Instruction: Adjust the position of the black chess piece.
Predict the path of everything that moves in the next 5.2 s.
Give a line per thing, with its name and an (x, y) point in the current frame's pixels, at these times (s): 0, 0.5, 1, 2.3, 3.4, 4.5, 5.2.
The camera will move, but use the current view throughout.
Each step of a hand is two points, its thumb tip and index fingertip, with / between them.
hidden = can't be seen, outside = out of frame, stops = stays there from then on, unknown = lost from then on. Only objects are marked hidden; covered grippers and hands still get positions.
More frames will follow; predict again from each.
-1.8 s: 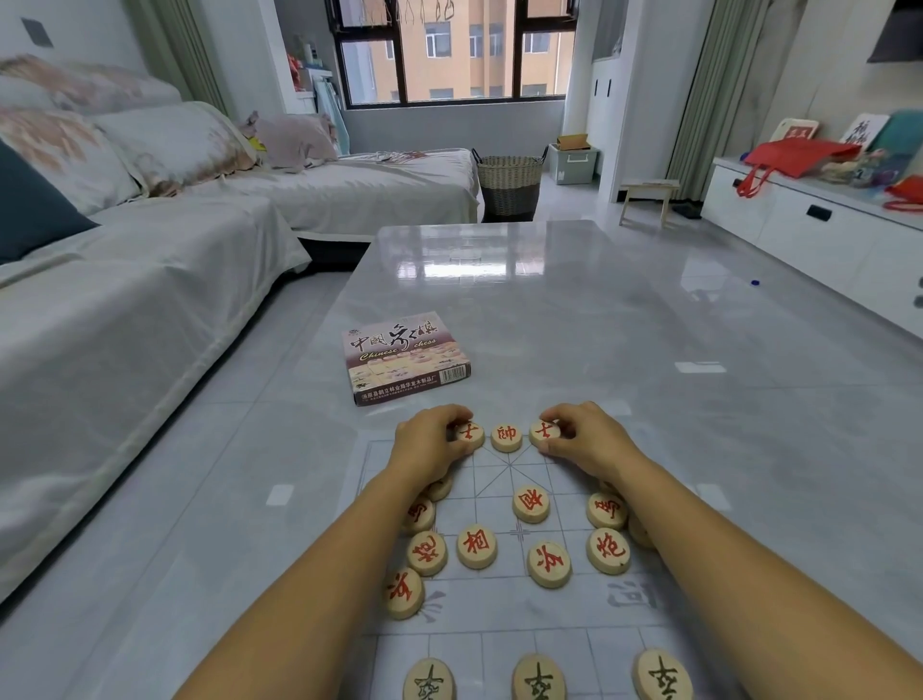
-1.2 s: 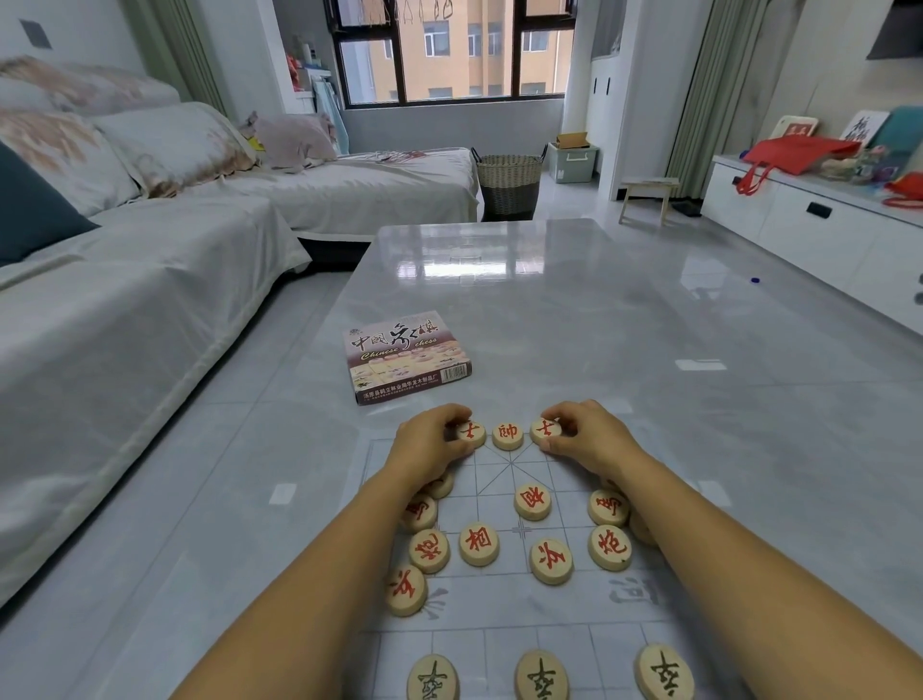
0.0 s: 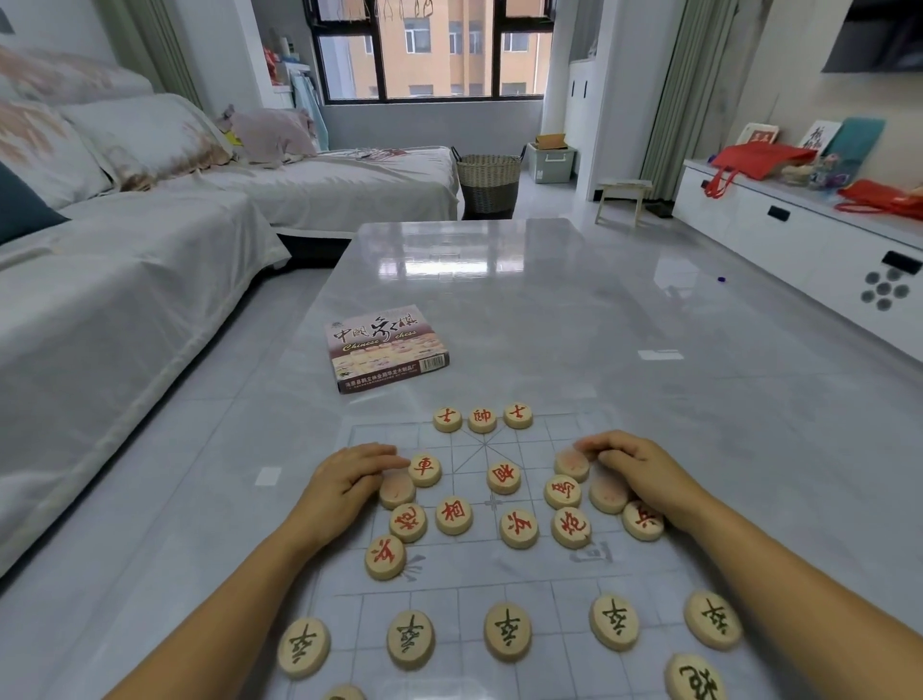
red elephant chess piece (相): (503, 476) (503, 476) (503, 476) (578, 435) (559, 418) (550, 413) (550, 413)
red elephant chess piece (相): (453, 515) (453, 515) (453, 515) (453, 515) (453, 515) (453, 515) (455, 489)
left hand: (375, 466)/(408, 453) (377, 468)/(407, 453) (356, 463)/(379, 453) (351, 459)/(370, 452) (355, 461)/(371, 451) (396, 488)/(401, 465) (459, 486)/(457, 456)
right hand: (600, 454)/(572, 446) (604, 453)/(578, 461) (611, 451)/(591, 461) (571, 444)/(573, 407) (553, 427)/(560, 405) (543, 420)/(550, 403) (543, 420)/(551, 404)

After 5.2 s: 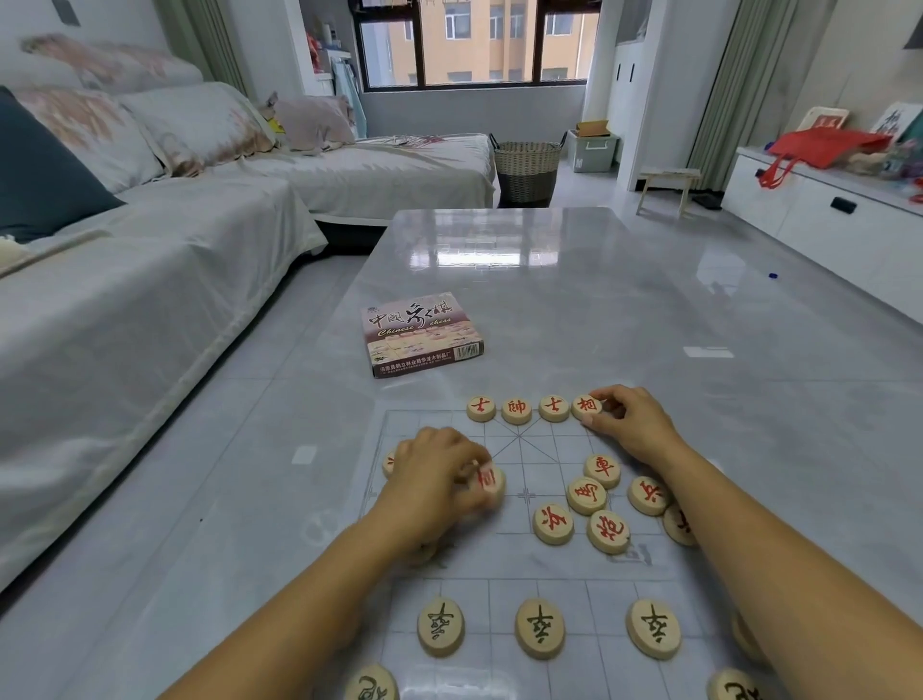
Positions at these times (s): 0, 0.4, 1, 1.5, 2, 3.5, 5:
red elephant chess piece (相): (487, 479) (443, 413) (450, 408) stops
left hand: (492, 477)/(490, 446) (455, 412)/(439, 397) (458, 408)/(448, 392) (456, 408)/(447, 389) (456, 407)/(447, 387) (377, 460)/(385, 430) (373, 465)/(389, 446)
right hand: (579, 414)/(589, 398) (581, 415)/(589, 397) (581, 414)/(589, 396) (582, 414)/(588, 396) (580, 413)/(590, 396) (638, 431)/(622, 426) (666, 454)/(645, 460)

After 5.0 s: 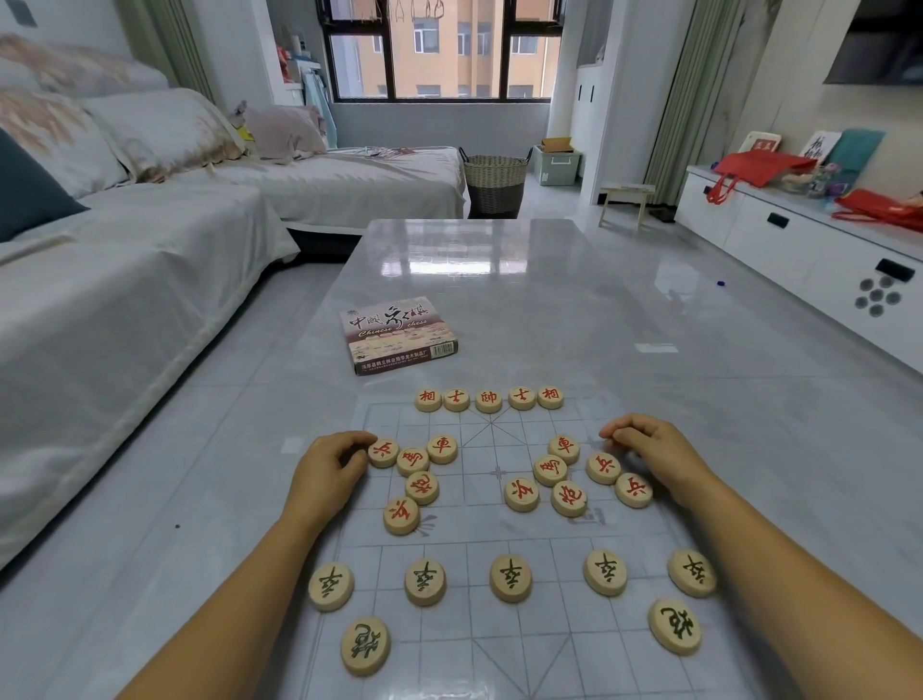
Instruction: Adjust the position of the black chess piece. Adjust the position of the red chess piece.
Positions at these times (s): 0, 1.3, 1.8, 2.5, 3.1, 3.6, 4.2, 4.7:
red horse chess piece (馬): (549, 469) (549, 469) (551, 438) (607, 427) (593, 410) (581, 395) stops
red horse chess piece (馬): (412, 460) (412, 460) (412, 460) (412, 460) (422, 459) (422, 461) (396, 407) (398, 400)
left hand: (360, 450)/(373, 434) (364, 448)/(379, 439) (361, 451)/(377, 442) (386, 451)/(385, 433) (435, 459)/(418, 445) (433, 463)/(427, 439) (404, 421)/(388, 385) (402, 404)/(391, 385)
right hand: (617, 432)/(600, 437) (571, 438)/(558, 427) (536, 432)/(544, 433) (595, 439)/(597, 414) (584, 414)/(594, 398) (571, 399)/(584, 383) stops

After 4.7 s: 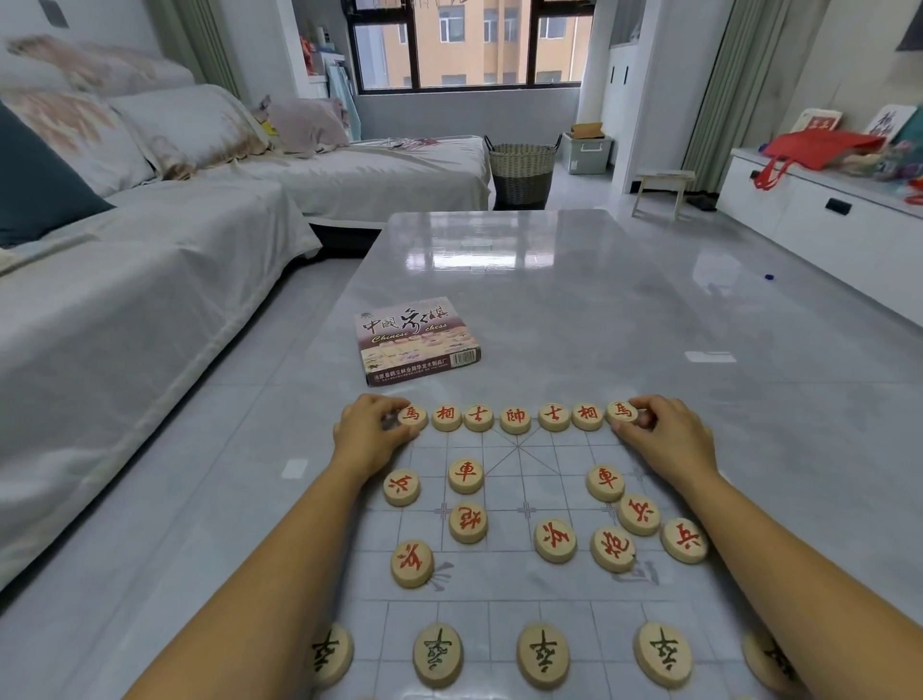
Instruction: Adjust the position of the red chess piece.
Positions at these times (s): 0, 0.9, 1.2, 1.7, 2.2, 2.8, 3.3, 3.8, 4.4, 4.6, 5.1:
red chariot chess piece (車): (466, 475) (466, 475) (466, 475) (494, 497) (384, 483) (381, 485) (381, 483) (380, 459) (383, 418) stops
red chariot chess piece (車): (604, 482) (604, 482) (604, 482) (604, 482) (592, 492) (675, 465) (662, 419) stops
left hand: (417, 422)/(405, 399) (414, 423)/(390, 389) (428, 435)/(444, 421) (499, 500)/(498, 460) (393, 483)/(377, 446) (387, 492)/(374, 463) (388, 492)/(377, 463) (383, 459)/(371, 435) (386, 417)/(372, 397) stops
right hand: (612, 417)/(627, 406) (614, 419)/(630, 403) (621, 412)/(641, 389) (617, 464)/(600, 456) (591, 490)/(603, 462) (667, 477)/(682, 451) (653, 420)/(670, 408) stops

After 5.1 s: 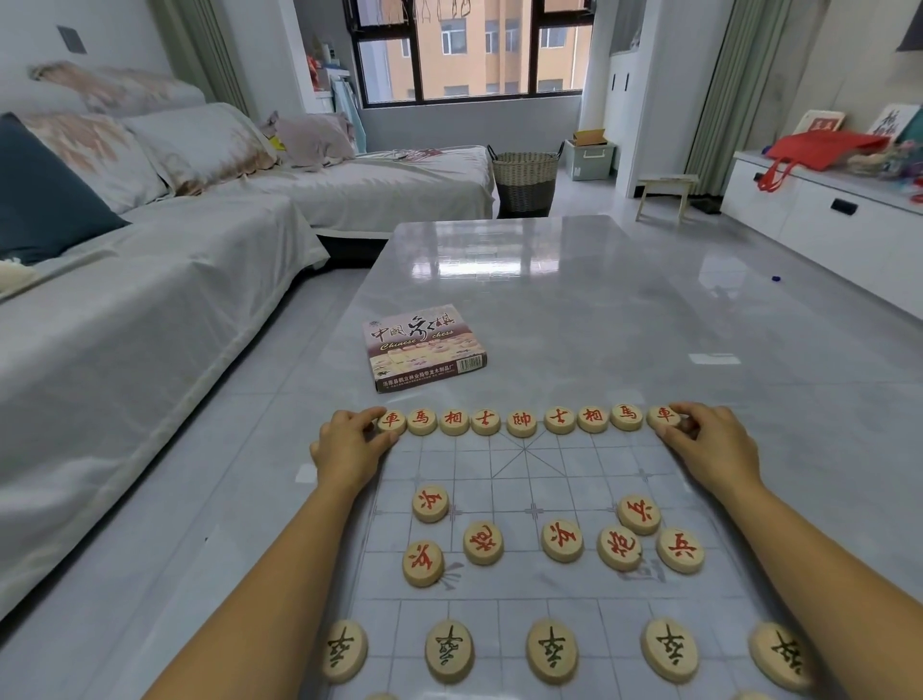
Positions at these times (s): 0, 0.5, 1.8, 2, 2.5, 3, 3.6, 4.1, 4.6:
red cannon chess piece (炮): (483, 543) (483, 543) (483, 543) (483, 543) (482, 542) (434, 482) (402, 481) (413, 476) (413, 473)
red cannon chess piece (炮): (620, 547) (620, 547) (620, 547) (607, 554) (616, 504) (651, 468) stops
left hand: (394, 422)/(380, 402) (393, 421)/(379, 403) (406, 526)/(421, 505) (403, 526)/(414, 502) (487, 549)/(488, 501) (448, 486)/(440, 468) (415, 488)/(396, 462) (426, 477)/(404, 455) (423, 478)/(406, 457)
right hand: (657, 423)/(671, 410) (655, 419)/(668, 407) (634, 544)/(620, 486) (621, 566)/(590, 512) (611, 513)/(614, 490) (639, 475)/(658, 457) (638, 481)/(651, 459) (638, 479)/(654, 450) (638, 479)/(652, 458)

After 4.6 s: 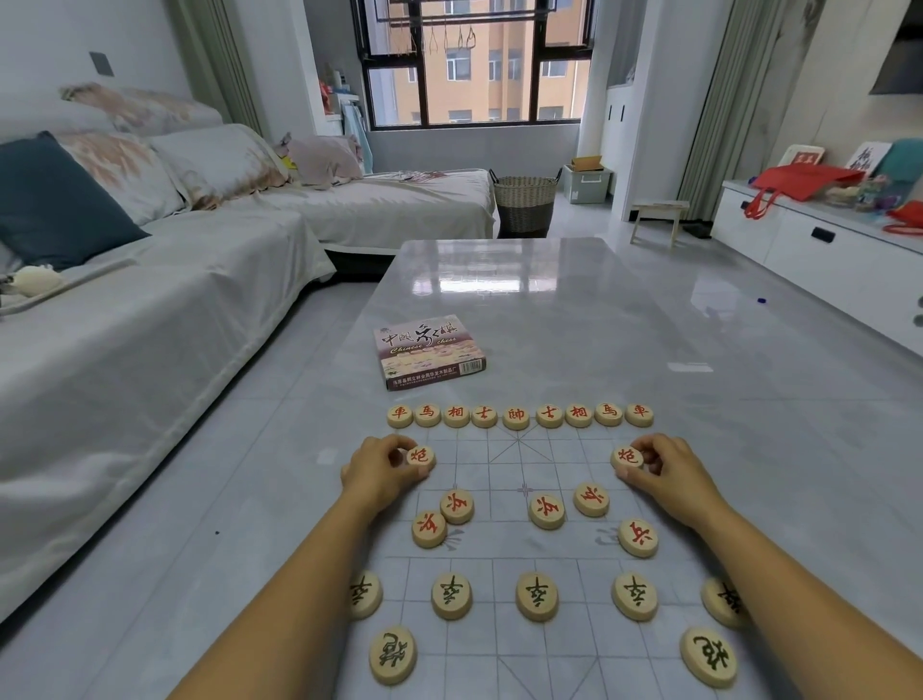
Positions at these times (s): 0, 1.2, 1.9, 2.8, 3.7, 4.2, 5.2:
red soldier chess piece (兵): (428, 528) (428, 528) (428, 528) (385, 505) (390, 490) (382, 485) (382, 485)
red soldier chess piece (兵): (457, 505) (457, 505) (457, 505) (457, 505) (455, 501) (449, 489) (448, 489)
left hand: (429, 462)/(413, 444) (424, 464)/(412, 442) (424, 464)/(409, 439) (408, 507)/(382, 487) (392, 496)/(376, 455) (382, 486)/(377, 452) (385, 485)/(376, 463)
right hand: (615, 466)/(629, 448) (617, 464)/(628, 445) (618, 465)/(628, 443) (601, 436)/(604, 413) (453, 502)/(460, 464) stops

